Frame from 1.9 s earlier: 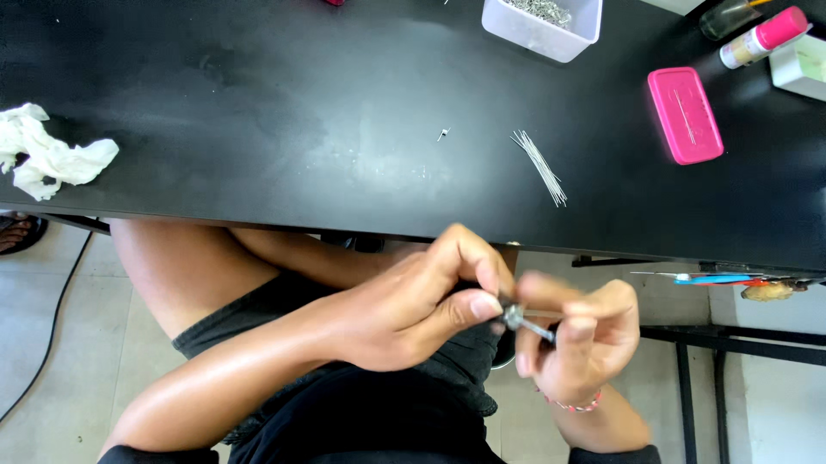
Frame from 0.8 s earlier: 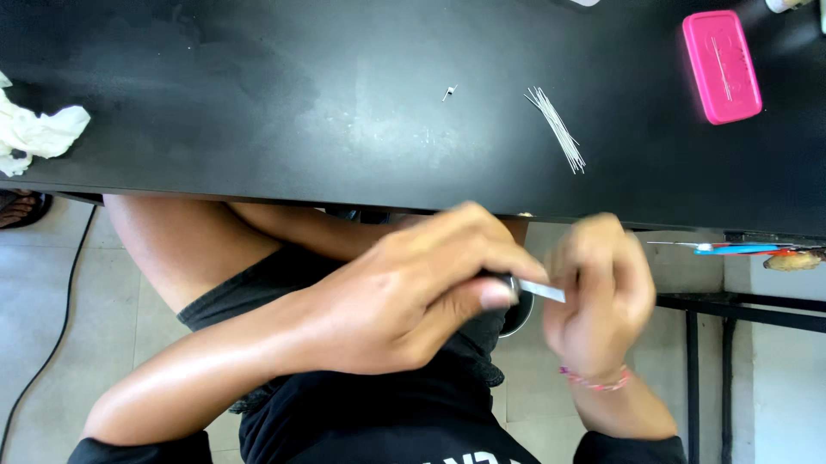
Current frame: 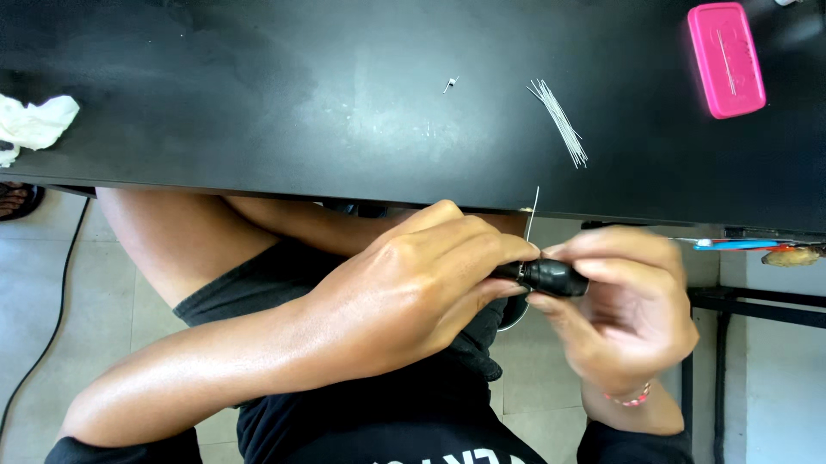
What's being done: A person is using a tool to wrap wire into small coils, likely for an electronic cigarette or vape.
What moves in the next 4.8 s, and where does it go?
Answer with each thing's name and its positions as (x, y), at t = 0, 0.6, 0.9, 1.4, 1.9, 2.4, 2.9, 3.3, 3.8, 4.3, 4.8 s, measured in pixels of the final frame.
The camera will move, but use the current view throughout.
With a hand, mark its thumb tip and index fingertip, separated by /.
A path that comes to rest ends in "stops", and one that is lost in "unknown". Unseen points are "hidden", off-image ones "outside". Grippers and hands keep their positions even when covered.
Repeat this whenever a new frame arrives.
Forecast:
black coiling tool with metal rod: (503, 271) (479, 250) (473, 245) (486, 252) (482, 251) (483, 254) (490, 259) (482, 256) (474, 251) (482, 258) (481, 252)
black coiling tool cap: (558, 277) (559, 282) (567, 286) (558, 283) (568, 297) (562, 295) (556, 293) (569, 303) (541, 288) (570, 319) (553, 301)
thin silver wire piece: (532, 217) (535, 296) (537, 332) (540, 329) (544, 327) (548, 324) hidden hidden hidden hidden hidden
left hand: (518, 286)/(536, 260) (506, 241)/(517, 253) (499, 239)/(515, 255) (490, 232)/(505, 259) (508, 247)/(508, 283) (523, 253)/(520, 274) (496, 248)/(495, 280) (501, 246)/(495, 284) (469, 232)/(473, 275) (524, 267)/(534, 278) (515, 253)/(505, 281)
right hand: (531, 291)/(583, 266) (592, 292)/(529, 270) (535, 286)/(572, 258) (549, 299)/(573, 276) (593, 269)/(568, 237) (569, 308)/(535, 237) (573, 291)/(604, 234) (539, 296)/(551, 251) (522, 292)/(553, 297) (592, 283)/(552, 257) (577, 292)/(525, 229)

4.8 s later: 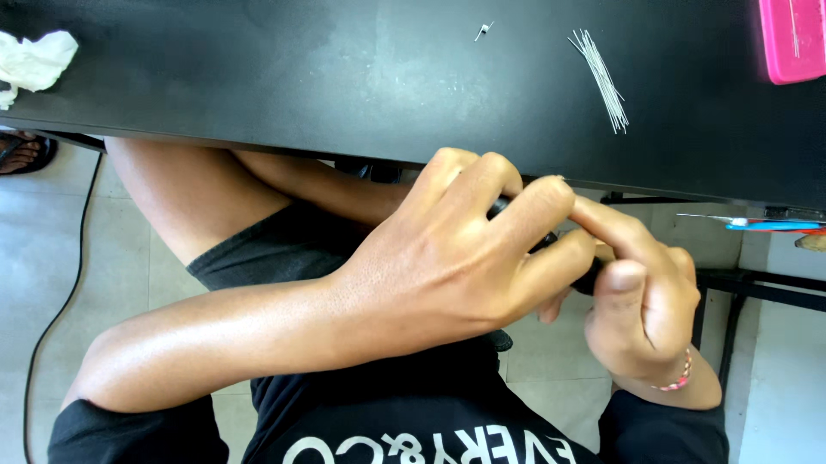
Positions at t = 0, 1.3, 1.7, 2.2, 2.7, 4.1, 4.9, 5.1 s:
black coiling tool with metal rod: (514, 217) (514, 230) (487, 196) (459, 31) (459, 72) (555, 291) (539, 209) (539, 239)
black coiling tool cap: (589, 276) (601, 259) (664, 168) (641, 118) (644, 123) (610, 322) (594, 189) (635, 240)
thin silver wire piece: hidden (581, 255) (514, 198) (487, 24) (512, 51) stops
thin silver wire piece: hidden hidden hidden hidden (624, 61) (591, 299) (603, 152) (600, 182)
left hand: (553, 219)/(540, 250) (596, 280)/(588, 266) (503, 208)/(492, 180) (507, 75)/outside (490, 96)/(454, 66) (555, 272)/(551, 249) (543, 226)/(582, 194) (563, 262)/(581, 226)
right hand: (621, 267)/(560, 195) (645, 203)/(543, 194) (674, 179)/(708, 157) (631, 85)/(629, 96) (635, 81)/(634, 86) (640, 318)/(618, 311) (601, 210)/(634, 153) (669, 256)/(647, 211)

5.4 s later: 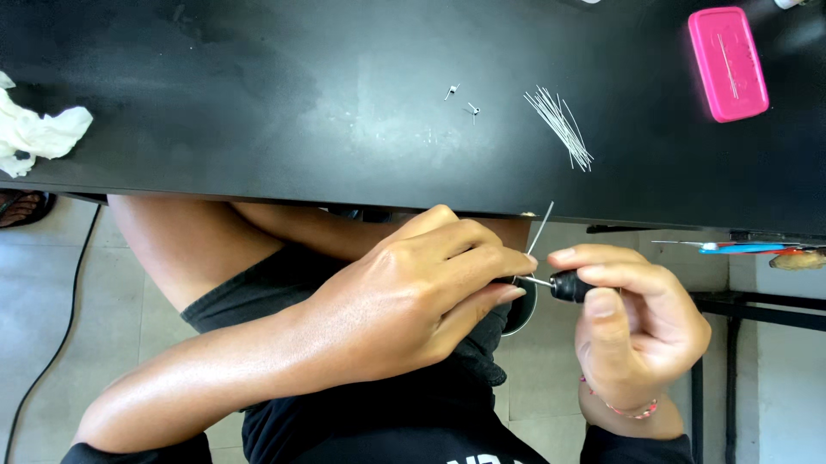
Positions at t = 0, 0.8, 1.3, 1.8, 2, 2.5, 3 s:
black coiling tool with metal rod: (501, 277) (485, 263) (485, 254) (482, 259) (482, 259) (481, 258) (481, 266)
black coiling tool cap: (574, 286) (551, 284) (550, 289) (566, 301) (572, 306) (547, 294) (577, 315)
thin silver wire piece: (539, 229) (554, 250) (562, 261) (553, 275) (550, 280) (541, 293) hidden
left hand: (516, 289)/(528, 269) (540, 289)/(501, 284) (493, 232)/(497, 265) (497, 255)/(524, 286) (507, 252)/(504, 279) (488, 244)/(491, 269) (511, 260)/(509, 287)
right hand: (597, 290)/(588, 275) (547, 227)/(538, 317) (544, 308)/(562, 282) (592, 271)/(567, 246) (556, 311)/(556, 258) (526, 295)/(557, 313) (562, 330)/(559, 266)

